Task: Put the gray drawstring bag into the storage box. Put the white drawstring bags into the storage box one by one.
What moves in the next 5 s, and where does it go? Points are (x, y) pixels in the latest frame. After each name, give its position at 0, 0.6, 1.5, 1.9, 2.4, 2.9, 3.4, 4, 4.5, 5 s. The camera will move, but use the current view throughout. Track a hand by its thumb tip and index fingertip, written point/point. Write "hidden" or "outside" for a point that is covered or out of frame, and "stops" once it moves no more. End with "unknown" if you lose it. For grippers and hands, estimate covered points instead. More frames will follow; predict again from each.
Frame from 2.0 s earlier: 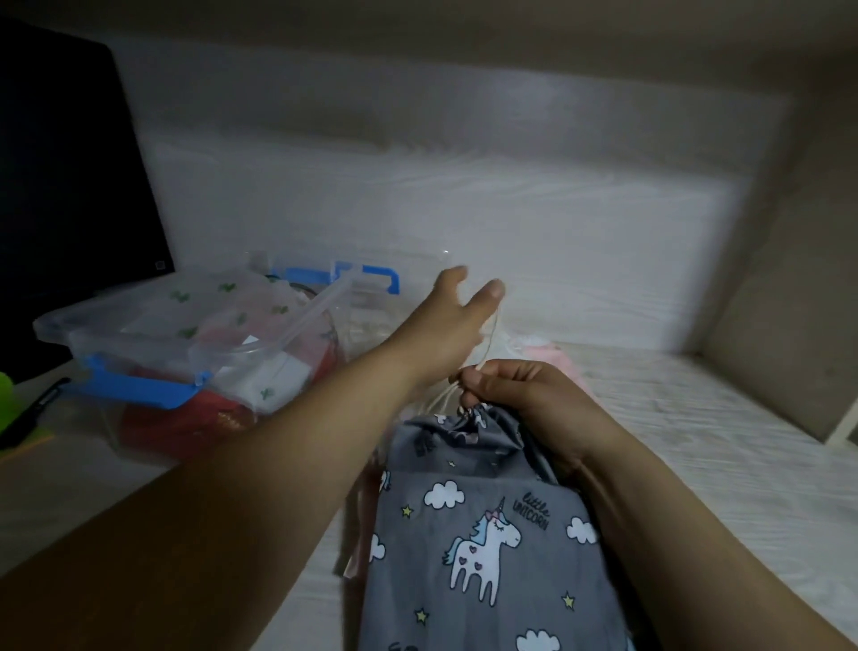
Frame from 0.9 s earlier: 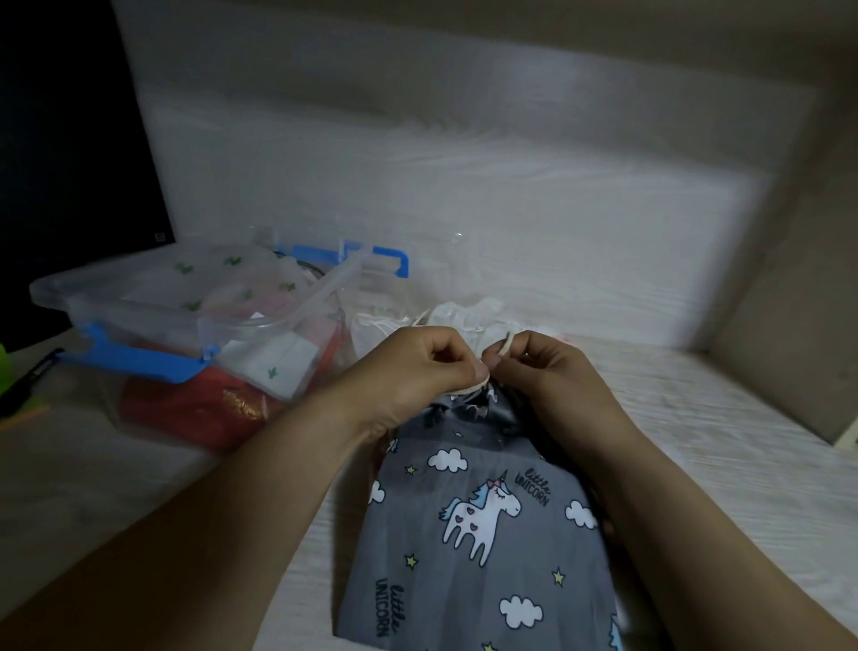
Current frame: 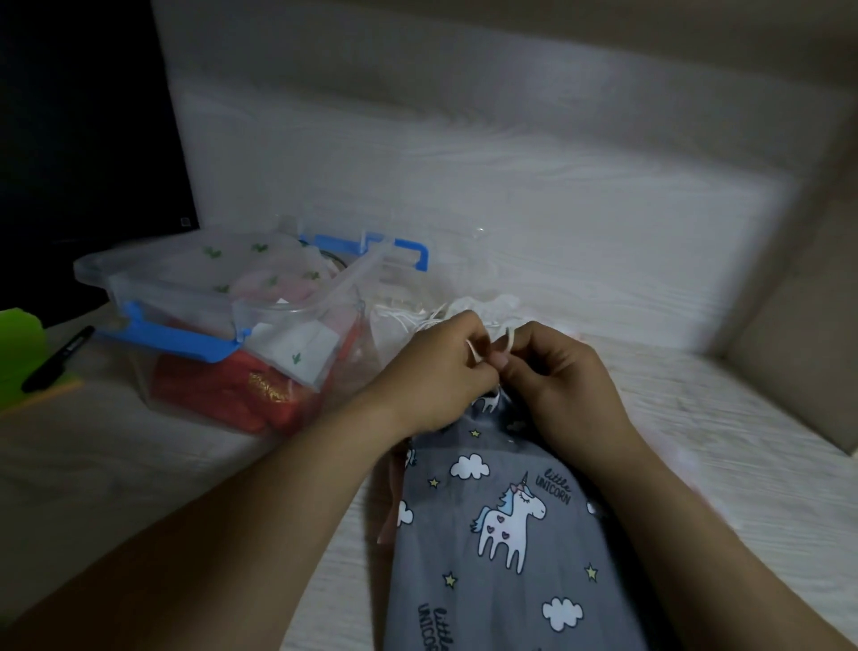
gray unicorn drawstring bag: (509, 530) (516, 535) (513, 520) (524, 522) (455, 316) (193, 196) (248, 283) (284, 290) stops
white drawstring bag with green sachet: hidden hidden hidden hidden hidden (484, 389) (484, 389) (484, 389) (509, 387) (500, 366)
left hand: (492, 365)/(483, 362) (498, 359)/(492, 365) (456, 359)/(455, 365) (466, 324)/(460, 348) (374, 299)/(386, 261) (188, 196)/(187, 175) (319, 297)/(330, 263) (414, 227)/(410, 219) (503, 351)/(481, 329) (474, 318)/(495, 312)
right hand: (494, 356)/(496, 366) (507, 346)/(506, 350) (533, 337)/(535, 362) (521, 362)/(516, 380) (554, 254)/(538, 248) (355, 173)/(364, 187) (439, 283)/(438, 279) (551, 333)/(548, 326) (578, 376)/(567, 377) (599, 325)/(580, 356)

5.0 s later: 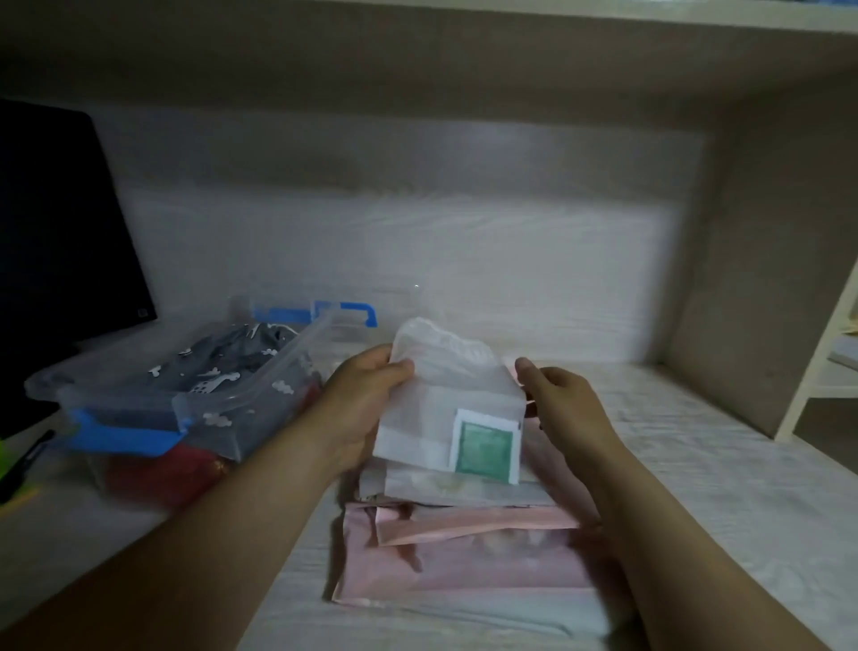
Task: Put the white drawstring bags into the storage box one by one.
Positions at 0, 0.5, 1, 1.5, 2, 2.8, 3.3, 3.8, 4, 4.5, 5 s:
white drawstring bag with green sachet: (449, 407) (434, 444) (434, 457) (448, 461) (467, 518) (464, 537) (461, 530) (461, 514) (450, 508) (446, 530) (426, 541)
left hand: (410, 370)/(429, 361) (403, 370)/(415, 363) (394, 368)/(408, 363) (375, 357)/(397, 361) (384, 368)/(372, 382) (412, 374)/(403, 395) (419, 375)/(409, 395) (396, 353)/(390, 405) (382, 351)/(375, 393) (386, 342)/(396, 388) (412, 312)/(416, 341)
right hand: (524, 359)/(514, 388) (462, 361)/(443, 374) (467, 376)/(448, 392) (484, 366)/(476, 374) (505, 378)/(532, 388) (423, 421)/(421, 429) (428, 408)/(470, 457) (440, 405)/(424, 412) (429, 392)/(421, 404) (425, 406)/(428, 417) (419, 419)/(426, 427)

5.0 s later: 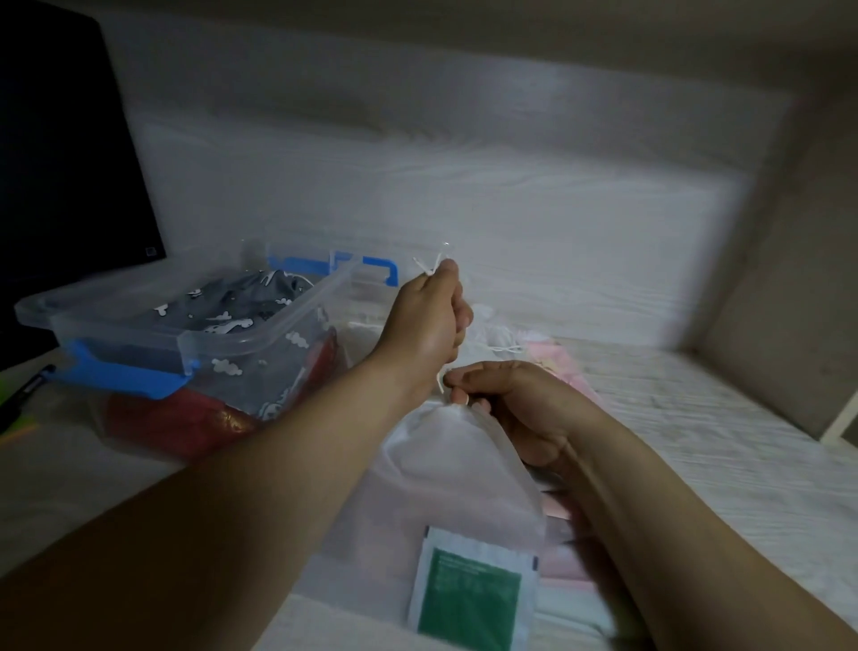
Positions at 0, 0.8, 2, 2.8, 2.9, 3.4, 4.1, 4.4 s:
white drawstring bag with green sachet: (442, 513) (430, 517) (434, 492) (451, 518) (453, 518) (465, 513) (473, 465) (472, 457)
left hand: (447, 267)/(450, 300) (456, 345)/(465, 352) (452, 366)/(448, 395) (455, 390)/(444, 394) (451, 390)/(443, 394) (453, 381)/(430, 388) (434, 358)/(431, 377) (434, 365)/(422, 375)
right hand: (447, 385)/(456, 394) (459, 373)/(466, 388) (461, 366)/(461, 376) (456, 372)/(453, 376) (453, 373)/(451, 376) (447, 371)/(445, 377) (473, 343)/(470, 348) (489, 342)/(486, 356)

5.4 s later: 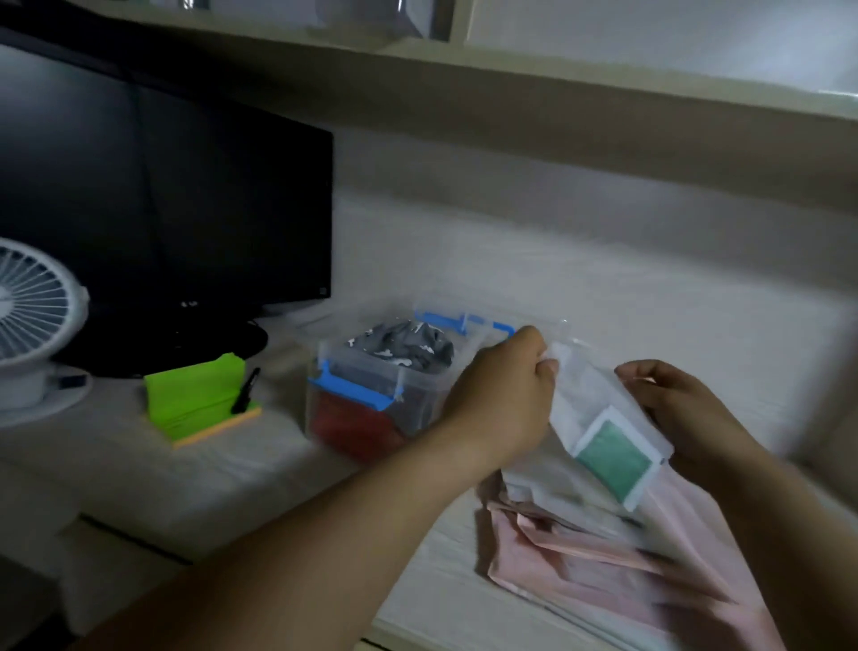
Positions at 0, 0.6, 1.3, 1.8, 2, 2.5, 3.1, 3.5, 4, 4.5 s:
white drawstring bag with green sachet: (590, 416) (405, 360) stops
white drawstring bag with barcode sachet: (570, 490) (570, 490) (570, 490) (570, 490) (560, 460) (557, 461) (570, 488) (572, 496) (584, 490) (575, 499)
left hand: (550, 353)/(532, 373) (360, 326)/(347, 342) (500, 312)/(502, 329) (523, 412)/(503, 404) (511, 410)/(505, 409) (517, 415)/(509, 412) (539, 420)/(548, 426) (540, 412)/(552, 410) (536, 398)/(548, 402) (516, 387)/(524, 404)
right hand: (623, 391)/(618, 383) (430, 331)/(433, 338) (521, 333)/(510, 342) (629, 442)/(620, 459) (616, 448)/(615, 468) (594, 441)/(595, 431) (614, 414)/(594, 427) (611, 419)/(588, 414) (622, 413)/(606, 409) (640, 428)/(656, 442)

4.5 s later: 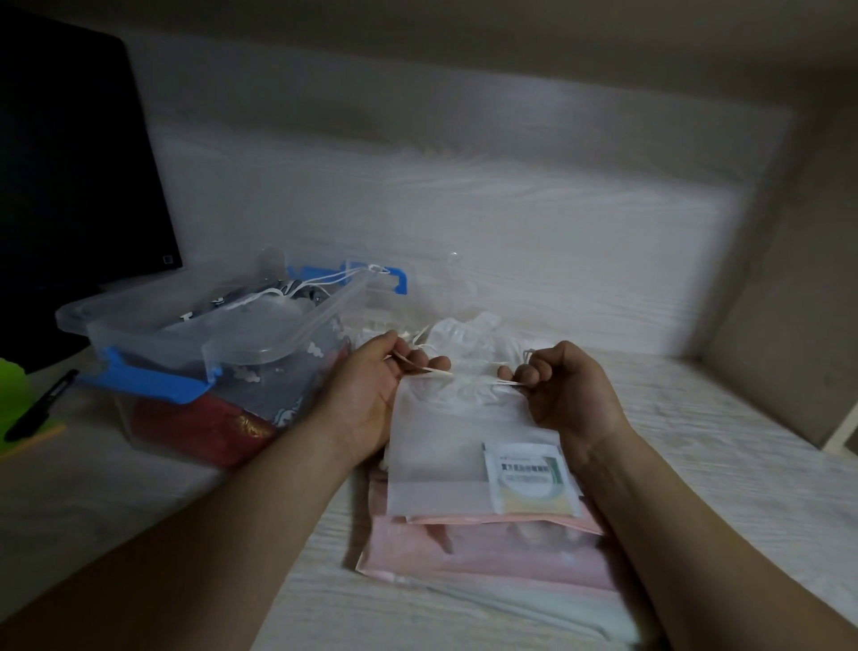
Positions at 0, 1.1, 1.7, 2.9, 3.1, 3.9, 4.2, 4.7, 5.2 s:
white drawstring bag with barcode sachet: (472, 450) (481, 465) (474, 462) (478, 468) (477, 467) (480, 467) (493, 462) (498, 465) (486, 471)
left hand: (399, 337)/(405, 355) (462, 350)/(450, 383) (420, 357)/(421, 363) (470, 375)/(461, 382) (465, 379)/(452, 393) (477, 387)/(468, 383) (475, 395)/(462, 401) (476, 400)/(468, 402) (471, 385)/(461, 399)
right hand: (536, 358)/(551, 371) (475, 370)/(473, 371) (475, 375)/(474, 381) (474, 386)/(475, 390) (476, 386)/(479, 391) (478, 379)/(478, 380) (471, 382)/(473, 385) (470, 375)/(471, 385) (465, 377)/(472, 389)

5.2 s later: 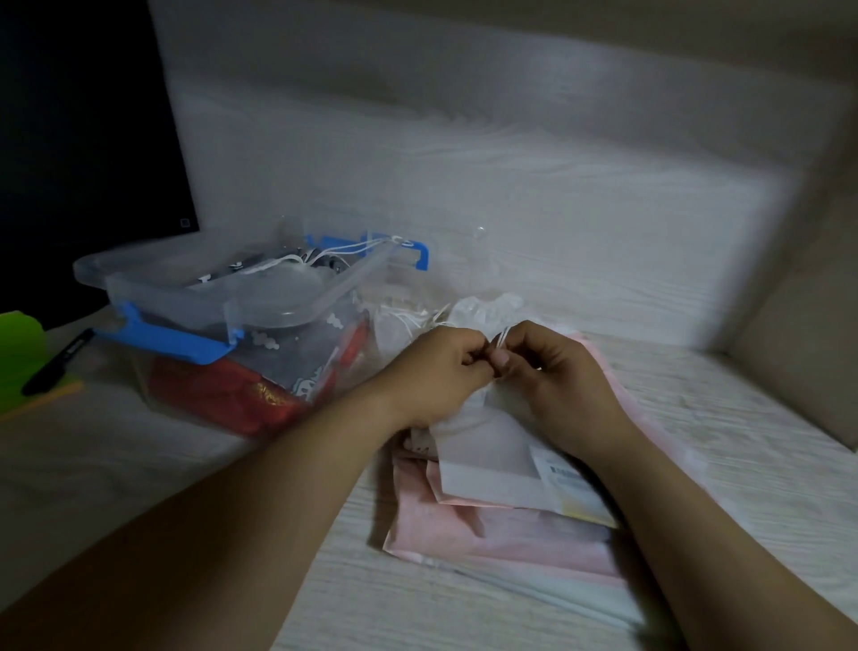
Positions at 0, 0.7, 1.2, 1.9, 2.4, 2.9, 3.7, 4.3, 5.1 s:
white drawstring bag with barcode sachet: (501, 454) (489, 453) (489, 436) (480, 430) (478, 424) (514, 393) (296, 274) (311, 321) (261, 291)
left hand: (495, 365)/(484, 378) (495, 347)/(474, 364) (466, 351)/(456, 359) (447, 345)/(432, 356) (443, 325)/(429, 344) (495, 357)/(483, 352) (198, 237)/(201, 248) (360, 201)/(363, 209) (461, 345)/(444, 365)
right hand: (490, 355)/(497, 368) (503, 346)/(503, 359) (513, 337)/(510, 350) (506, 348)/(506, 356) (504, 353)/(507, 361) (561, 335)/(568, 340) (323, 235)/(330, 243) (501, 268)/(503, 283) (543, 355)/(547, 372)

